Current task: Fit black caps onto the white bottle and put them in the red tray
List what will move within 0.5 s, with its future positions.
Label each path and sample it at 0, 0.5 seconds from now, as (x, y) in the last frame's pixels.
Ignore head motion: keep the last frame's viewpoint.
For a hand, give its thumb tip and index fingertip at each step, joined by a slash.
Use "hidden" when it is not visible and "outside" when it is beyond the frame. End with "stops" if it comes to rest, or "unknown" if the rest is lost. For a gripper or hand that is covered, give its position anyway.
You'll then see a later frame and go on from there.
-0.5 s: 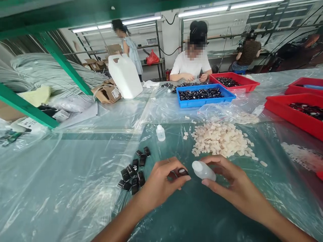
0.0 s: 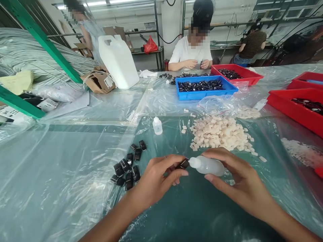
translucent white squeeze bottle: (208, 165) (224, 166)
left hand: (185, 172)/(191, 167) (181, 169)/(194, 160)
right hand: (206, 172)/(204, 156) (219, 173)/(217, 156)

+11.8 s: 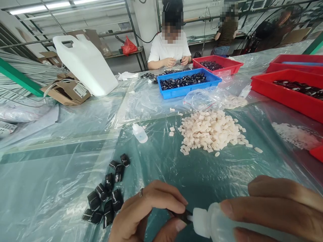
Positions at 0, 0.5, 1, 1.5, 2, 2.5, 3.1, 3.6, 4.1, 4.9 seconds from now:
translucent white squeeze bottle: hidden (206, 175) (190, 191) stops
black plastic cap: hidden hidden hidden (156, 226) (148, 238) (152, 233) (160, 221) (156, 222) (153, 224) outside
small off-white plastic insert: hidden hidden hidden (194, 205) (157, 232) (161, 227) hidden hidden hidden hidden

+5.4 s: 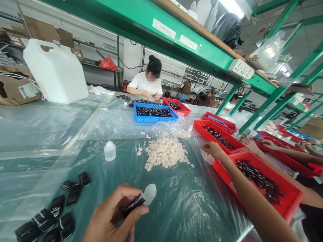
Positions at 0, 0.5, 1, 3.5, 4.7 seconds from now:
translucent white squeeze bottle: (149, 194) (149, 194) (149, 194) (149, 194) (159, 175)
black plastic cap: (67, 225) (67, 225) (67, 225) hidden (134, 177)
small translucent plastic piece: hidden (152, 178) (142, 197) hidden hidden
right hand: (196, 147)/(197, 144) (154, 178)/(152, 176) (150, 197)/(146, 195) (191, 158)/(188, 156) (160, 180)/(157, 169)

